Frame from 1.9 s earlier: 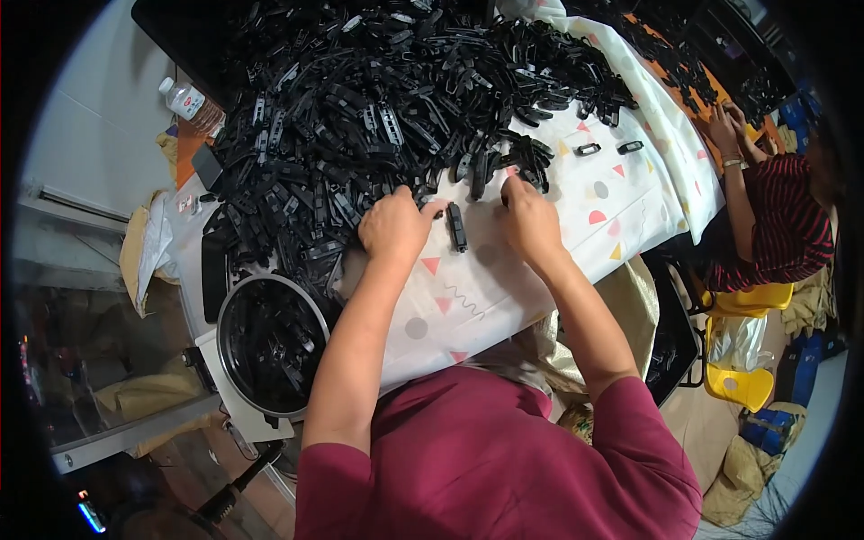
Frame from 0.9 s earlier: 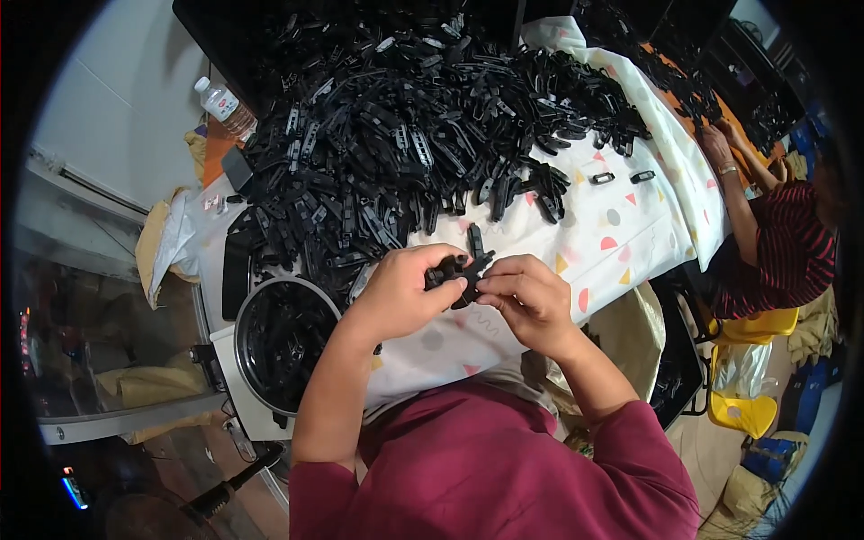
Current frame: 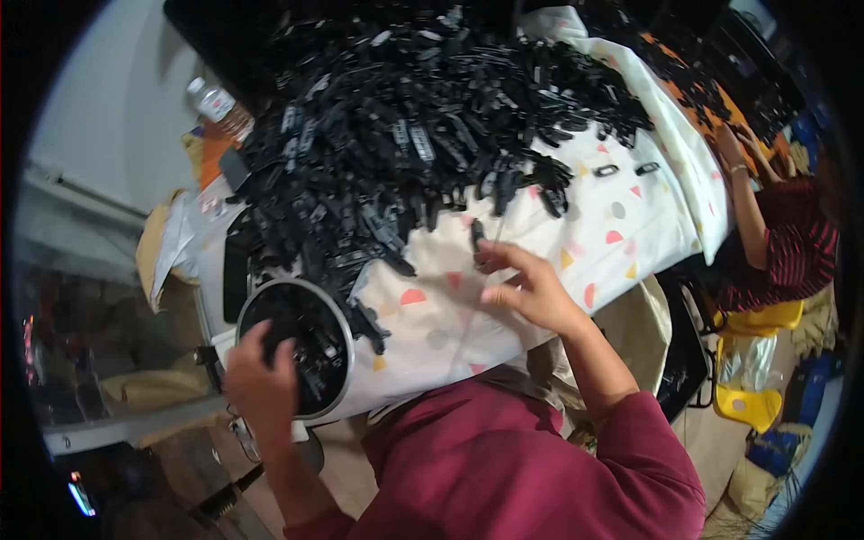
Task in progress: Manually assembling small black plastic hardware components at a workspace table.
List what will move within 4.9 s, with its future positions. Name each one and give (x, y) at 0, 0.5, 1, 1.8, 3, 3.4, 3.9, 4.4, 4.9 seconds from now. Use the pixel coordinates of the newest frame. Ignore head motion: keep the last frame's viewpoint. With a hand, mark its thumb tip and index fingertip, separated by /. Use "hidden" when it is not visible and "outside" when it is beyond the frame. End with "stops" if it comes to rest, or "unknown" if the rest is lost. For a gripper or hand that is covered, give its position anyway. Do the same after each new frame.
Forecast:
long black plastic clip base: (478, 239) (477, 242) (456, 281) (476, 288) (445, 264) hidden hidden hidden hidden
short black plastic lever: hidden (562, 179) (493, 274) (488, 289) hidden hidden hidden hidden hidden
short black plastic lever: hidden hidden hidden hidden hidden hidden hidden (520, 194) (514, 266)
left hand: (301, 345)/(279, 319) (477, 253)/(461, 248) (462, 280)/(457, 270) (471, 295)/(467, 267) (471, 269)/(465, 269) (490, 304)/(481, 272) (513, 196)/(502, 188) (478, 214)/(477, 210) (481, 273)/(479, 245)
right hand: (489, 294)/(487, 239) (566, 189)/(570, 169) (504, 276)/(507, 262) (490, 299)/(495, 263) (502, 287)/(501, 273) (500, 289)/(508, 263) (581, 200)/(573, 183) (534, 208)/(528, 196) (531, 257)/(524, 241)

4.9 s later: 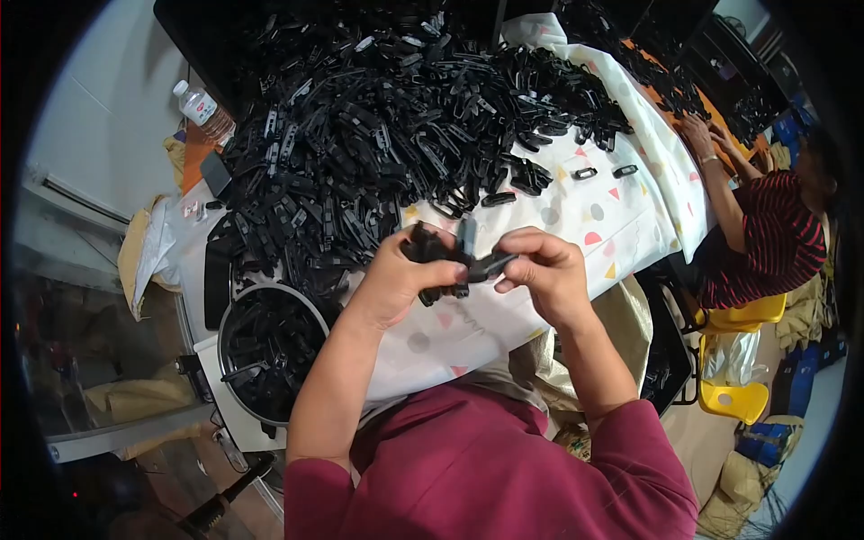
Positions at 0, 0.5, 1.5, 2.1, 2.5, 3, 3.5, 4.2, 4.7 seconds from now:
long black plastic clip base: (464, 252) (485, 262) hidden hidden hidden hidden hidden hidden hidden
left hand: (458, 274)/(456, 247) (473, 300)/(476, 259) (375, 279)/(378, 275) (434, 292)/(430, 262) (434, 310)/(426, 276) (334, 192)/(315, 177) (364, 213)/(347, 208) (395, 289)/(382, 280) (405, 308)/(397, 304)
right hand: (508, 257)/(501, 242) (505, 281)/(506, 267) (487, 217)/(486, 203) (455, 299)/(452, 284) (451, 300)/(439, 261) (470, 227)/(465, 213) (457, 97)/(460, 89) (469, 227)/(468, 200) (472, 283)/(473, 266)

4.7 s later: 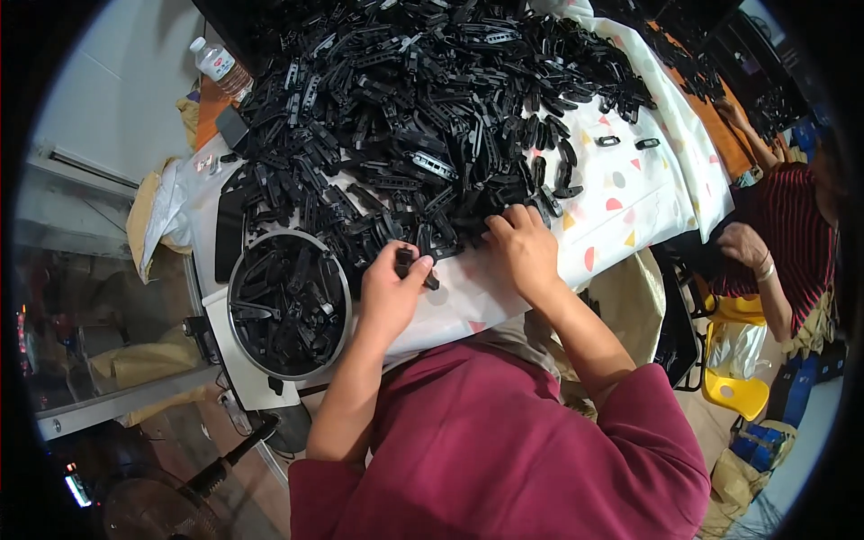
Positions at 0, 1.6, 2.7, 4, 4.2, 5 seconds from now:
black plastic clip: hidden hidden hidden (470, 254) (472, 289) (422, 219)
left hand: (425, 259)/(417, 256) (459, 254)/(457, 247) (428, 269)/(414, 264) (462, 278)/(457, 244) (468, 305)/(458, 275) (448, 224)/(447, 221)
right hand: (493, 240)/(495, 222) (493, 275)/(486, 269) (531, 264)/(522, 243) (487, 272)/(487, 258) (484, 297)/(480, 271) (502, 247)/(491, 223)

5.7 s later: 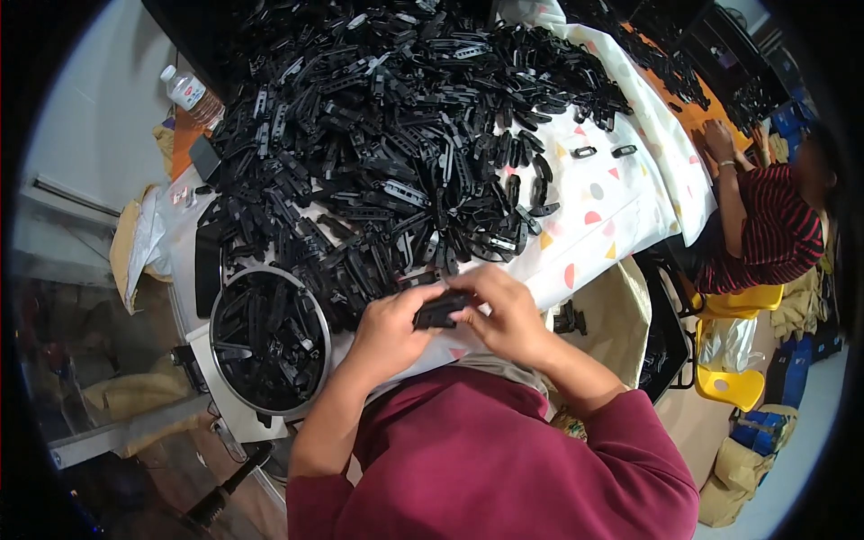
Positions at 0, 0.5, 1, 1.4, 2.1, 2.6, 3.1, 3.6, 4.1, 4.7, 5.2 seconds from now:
long black plastic clip base: hidden hidden (431, 221) (449, 271) (407, 263) (380, 258) (369, 256) (371, 298) (361, 322) hidden hidden
short black plastic lever: hidden hidden (478, 256) (451, 282) hidden hidden hidden hidden hidden hidden hidden
black plastic clip: hidden hidden hidden hidden hidden (434, 256) (436, 262) (430, 279) (420, 300) hidden hidden
left hand: (438, 321)/(438, 287) (251, 334)/(219, 317) (418, 232)/(415, 235) (451, 299)/(444, 262) (413, 294)/(416, 277) (416, 243)/(411, 238) (401, 232)/(411, 226) (398, 293)/(415, 246) (418, 314)/(405, 282) (286, 337)/(231, 308) (409, 283)/(407, 276)
right hand: (455, 319)/(452, 276) (505, 249)/(510, 231) (493, 264)/(485, 241) (471, 290)/(467, 269) (457, 272)/(467, 260) (462, 275)/(462, 255) (463, 285)/(451, 260) (465, 290)/(454, 273) (440, 320)/(447, 269) (452, 280)/(446, 261) (462, 269)/(452, 258)

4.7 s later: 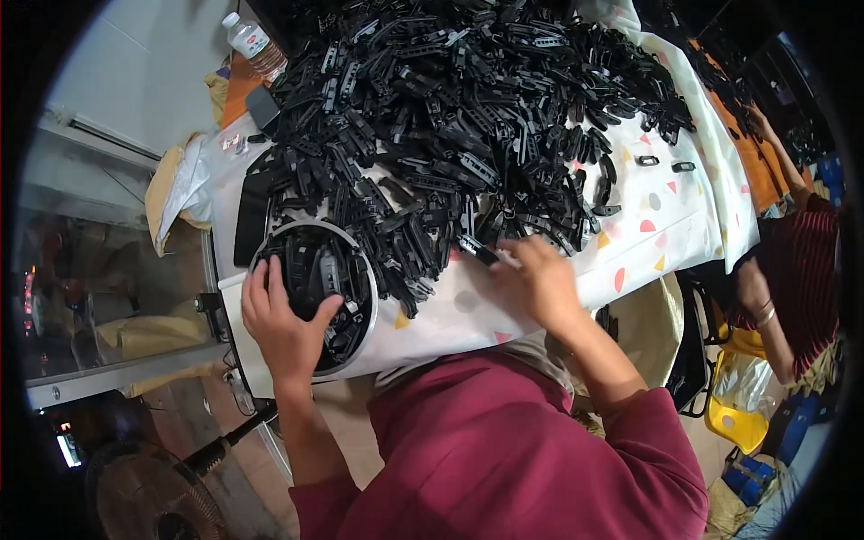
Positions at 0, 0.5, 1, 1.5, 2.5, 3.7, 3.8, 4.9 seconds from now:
long black plastic clip base: hidden hidden (450, 251) (477, 279) (465, 241) hidden hidden hidden
short black plastic lever: hidden hidden (500, 254) (490, 289) hidden hidden hidden hidden
long black plastic clip base: hidden hidden hidden hidden (487, 239) (476, 265) (479, 266) hidden
short black plastic lever: hidden hidden hidden hidden (537, 254) (478, 279) (482, 278) hidden
left hand: (330, 298)/(277, 260) (466, 261)/(466, 253) (444, 263)/(430, 256) (489, 300)/(474, 258) (493, 236)/(472, 231) (473, 246)/(475, 256) (477, 249)/(477, 256) (498, 290)/(502, 282)
right hand: (509, 264)/(505, 245) (518, 256)/(511, 242) (505, 253)/(511, 227) (491, 297)/(512, 273) (547, 258)/(542, 235) (497, 286)/(491, 265) (497, 283)/(493, 262) (533, 238)/(537, 225)

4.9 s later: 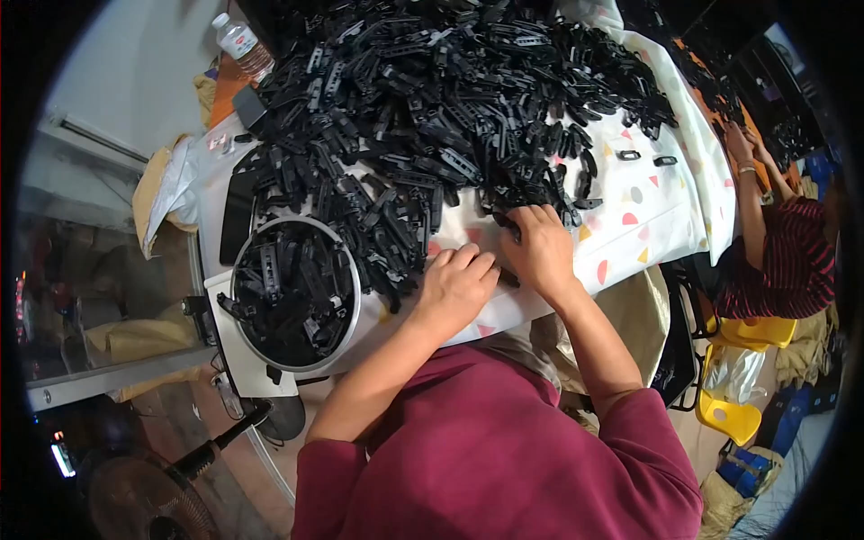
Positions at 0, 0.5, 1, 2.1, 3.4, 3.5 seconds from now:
black plastic clip: (502, 275) (490, 263) (454, 277) (458, 215) hidden hidden
left hand: (481, 283)/(485, 275) (481, 271)/(482, 256) (451, 287)/(444, 256) (473, 215)/(481, 227) (323, 328)/(254, 304) (317, 330)/(248, 305)
right hand: (515, 232)/(519, 219) (506, 285)/(502, 264) (504, 279)/(506, 245) (529, 264)/(531, 252) (490, 244)/(486, 229) (476, 252)/(472, 239)

